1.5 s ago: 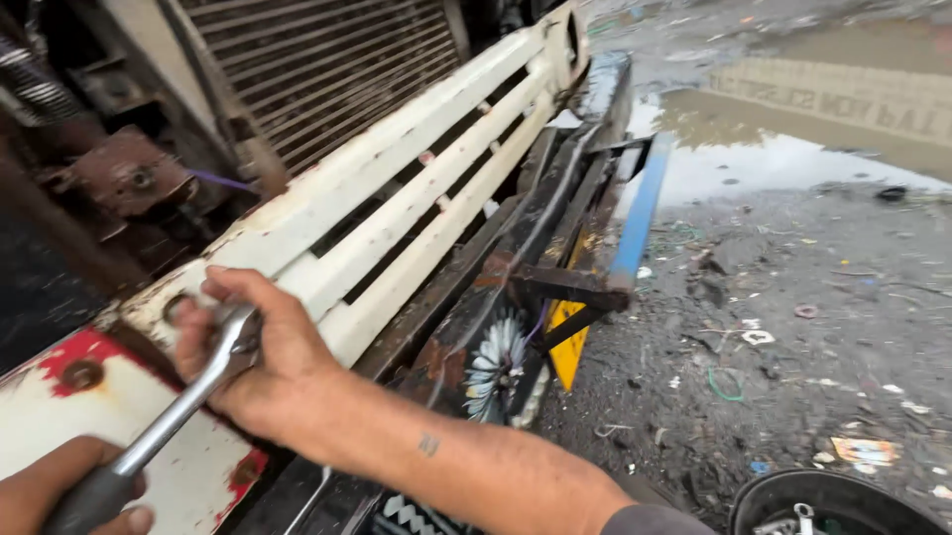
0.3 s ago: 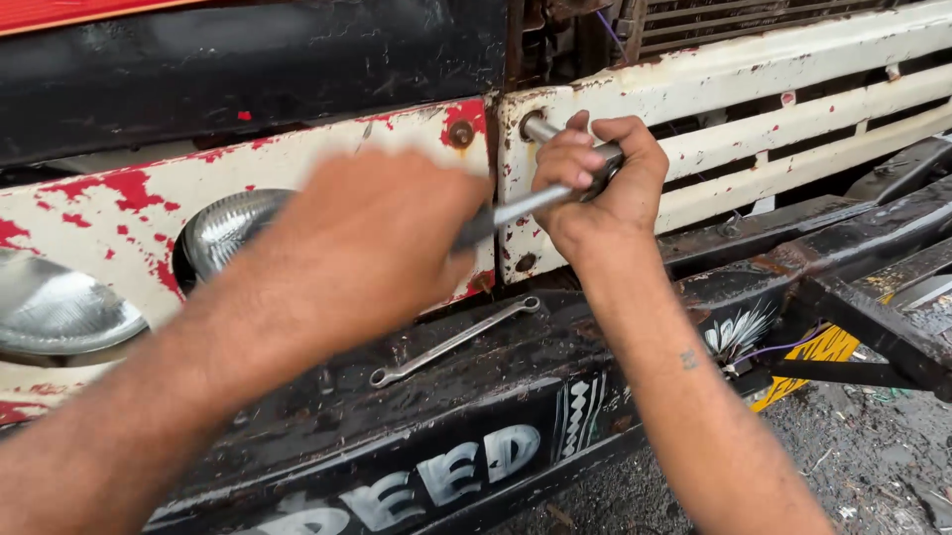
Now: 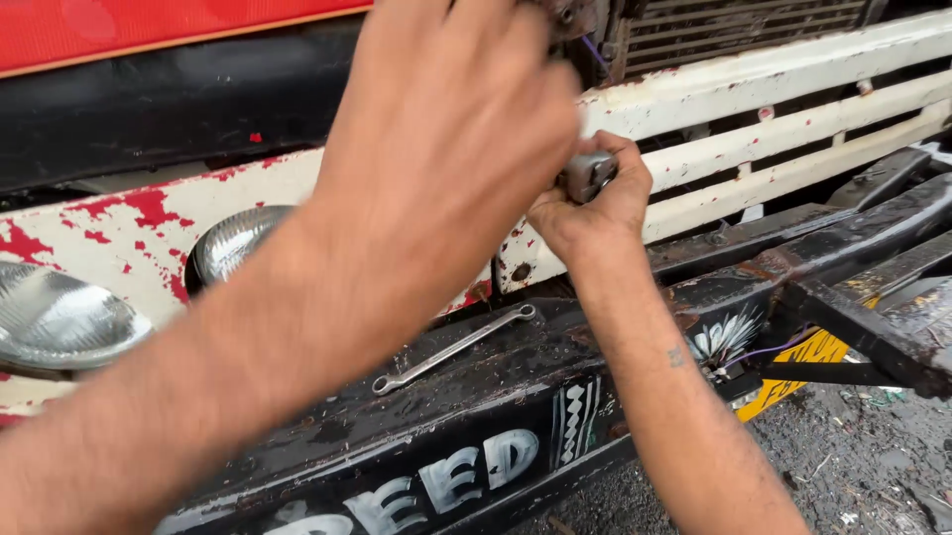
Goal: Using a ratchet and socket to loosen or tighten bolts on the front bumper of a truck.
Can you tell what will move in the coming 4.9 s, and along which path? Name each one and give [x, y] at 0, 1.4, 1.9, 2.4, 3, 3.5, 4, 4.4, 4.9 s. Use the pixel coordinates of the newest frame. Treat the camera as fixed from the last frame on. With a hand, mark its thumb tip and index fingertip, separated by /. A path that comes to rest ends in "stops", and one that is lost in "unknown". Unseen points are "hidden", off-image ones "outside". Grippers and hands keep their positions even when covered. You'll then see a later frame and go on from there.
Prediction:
ratchet wrench with socket and black grip: [583, 172] [590, 200] [602, 140] [611, 125] [596, 112] [437, 178] [619, 103] [544, 97] [530, 131]
right hand: [602, 132]/[585, 136] [600, 125]/[579, 160] [662, 41]/[631, 87] [662, 65]/[624, 99] [647, 39]/[611, 70] [448, 183]/[477, 173] [662, 41]/[617, 80] [530, 118]/[528, 138] [531, 136]/[538, 148]

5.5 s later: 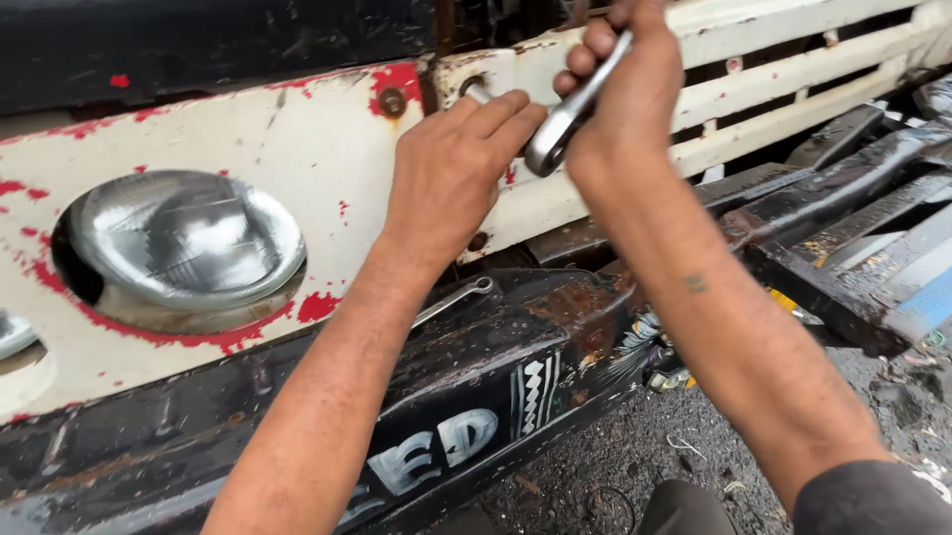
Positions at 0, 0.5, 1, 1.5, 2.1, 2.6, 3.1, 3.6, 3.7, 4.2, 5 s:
ratchet wrench with socket and black grip: [602, 71] [530, 56] [382, 172] [494, 88] [461, 65] [563, 31] outside outside outside [440, 48] [601, 44]
left hand: [498, 145]/[532, 110] [492, 153]/[510, 125] [492, 164]/[501, 142] [499, 145]/[520, 116] [544, 160]/[554, 137] [546, 160]/[553, 148] unknown
right hand: outside/[604, 23] [528, 67]/[520, 95] [454, 133]/[447, 121] [506, 95]/[501, 100] [525, 131]/[537, 60] [615, 58]/[631, 45] outside/[608, 23] [464, 161]/[462, 145] [596, 49]/[536, 68] [497, 103]/[471, 85] outside/[585, 13]

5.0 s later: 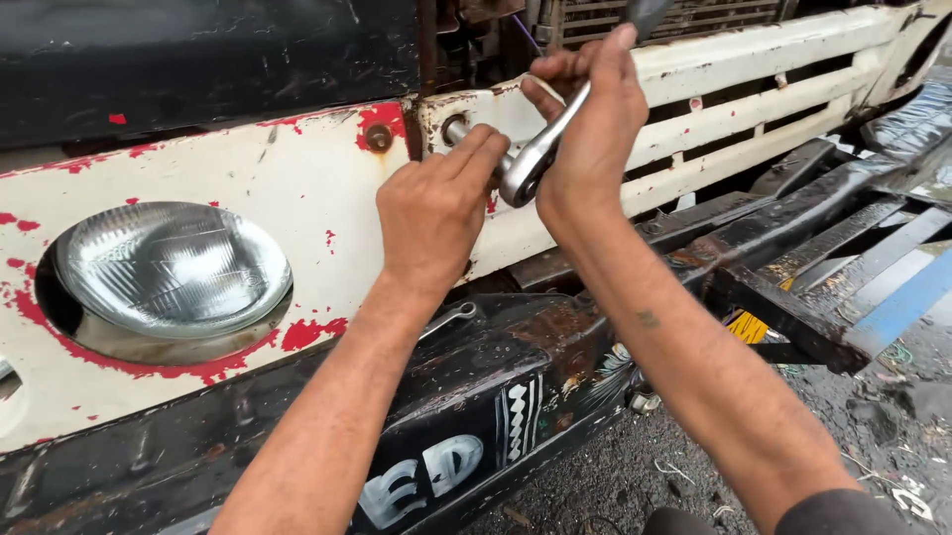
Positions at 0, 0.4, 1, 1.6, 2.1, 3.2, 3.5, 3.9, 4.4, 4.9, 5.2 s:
ratchet wrench with socket and black grip: [583, 92] [410, 216] [417, 205] [410, 111] [393, 242] [351, 232] [340, 154] [499, 121] [374, 200] [448, 226] [499, 229]
left hand: [477, 174]/[497, 144] [486, 186]/[486, 173] [481, 196]/[484, 170] [510, 194]/[505, 167] [514, 192]/[513, 165] [490, 172]/[493, 140] [484, 150]/[497, 176] [506, 189]/[468, 190] [476, 144]/[512, 168] [536, 161]/[527, 152] [582, 186]/[546, 146]
right hand: [625, 38]/[569, 69] [416, 219]/[428, 186] [420, 206]/[433, 185] [421, 172]/[417, 142] [436, 69]/[458, 93] [435, 74]/[452, 96] [441, 80]/[458, 103] [444, 78]/[468, 95] [449, 68]/[447, 71] [564, 132]/[557, 123] [579, 175]/[535, 207]

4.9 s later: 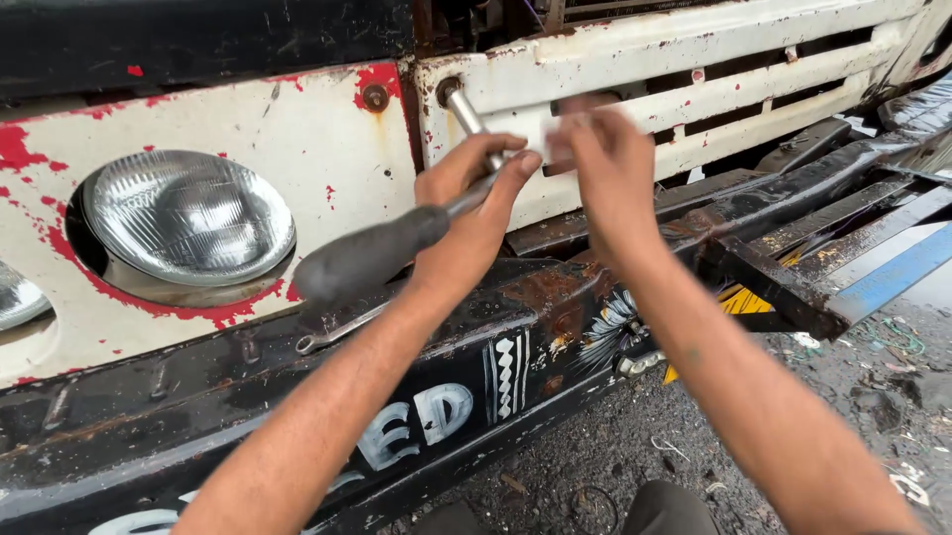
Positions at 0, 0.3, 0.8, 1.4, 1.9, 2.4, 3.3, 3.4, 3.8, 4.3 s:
ratchet wrench with socket and black grip: [443, 217] [494, 221] [459, 189] [633, 34] [613, 25] [413, 179] [600, 69] [599, 34] [461, 132] [557, 59]
left hand: [531, 153]/[524, 145] [577, 180]/[544, 139] [538, 166]/[526, 147] [481, 151]/[486, 116] [490, 123]/[521, 142] [512, 127]/[521, 152] [484, 115]/[499, 148] [493, 114]/[504, 156] [518, 174]/[518, 165] [500, 115]/[510, 145]
right hand: [563, 126]/[557, 116] [576, 169]/[532, 200] [445, 223]/[456, 160] outside outside [420, 163]/[403, 151] [542, 95]/[535, 113] [544, 94]/[549, 100] [498, 158]/[516, 146] [533, 87]/[539, 93]

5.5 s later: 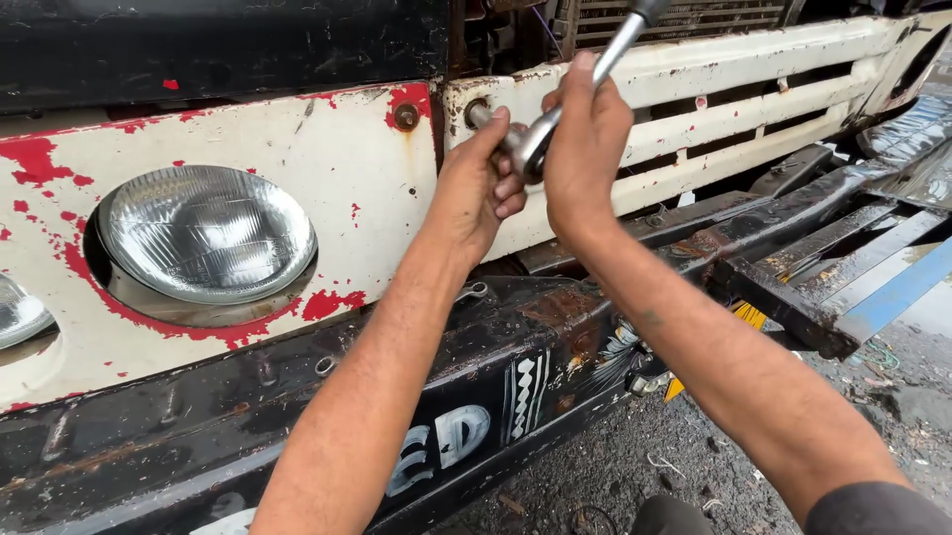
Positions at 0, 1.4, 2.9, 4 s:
ratchet wrench with socket and black grip: [613, 52] [560, 79] [456, 164] [497, 102]
left hand: [504, 114]/[511, 148] [531, 131]/[532, 165] [531, 133]/[536, 143] [522, 113]/[525, 148]
right hand: [578, 66]/[554, 105] [562, 97]/[550, 89] [493, 152]/[491, 135] [530, 117]/[508, 112]

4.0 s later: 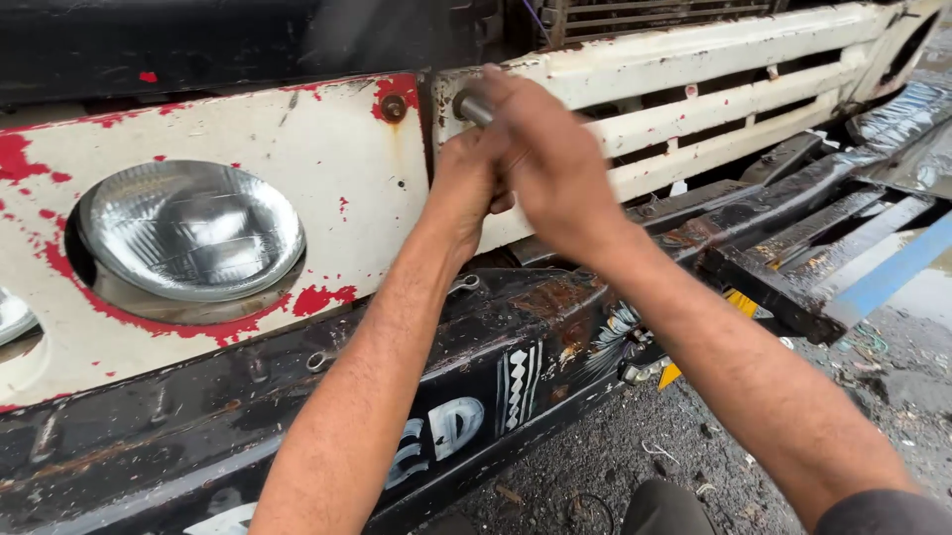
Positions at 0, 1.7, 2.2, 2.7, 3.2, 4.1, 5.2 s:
ratchet wrench with socket and black grip: [479, 107] hidden hidden [448, 258] [702, 148] [618, 189] [632, 195]
left hand: [506, 117]/[509, 153] [601, 95]/[590, 120] unknown
right hand: [512, 124]/[489, 118] [502, 171]/[513, 155] [494, 230]/[496, 196] [506, 244]/[500, 200] [691, 151]/[657, 169] [593, 201]/[584, 227] [605, 207]/[597, 235]

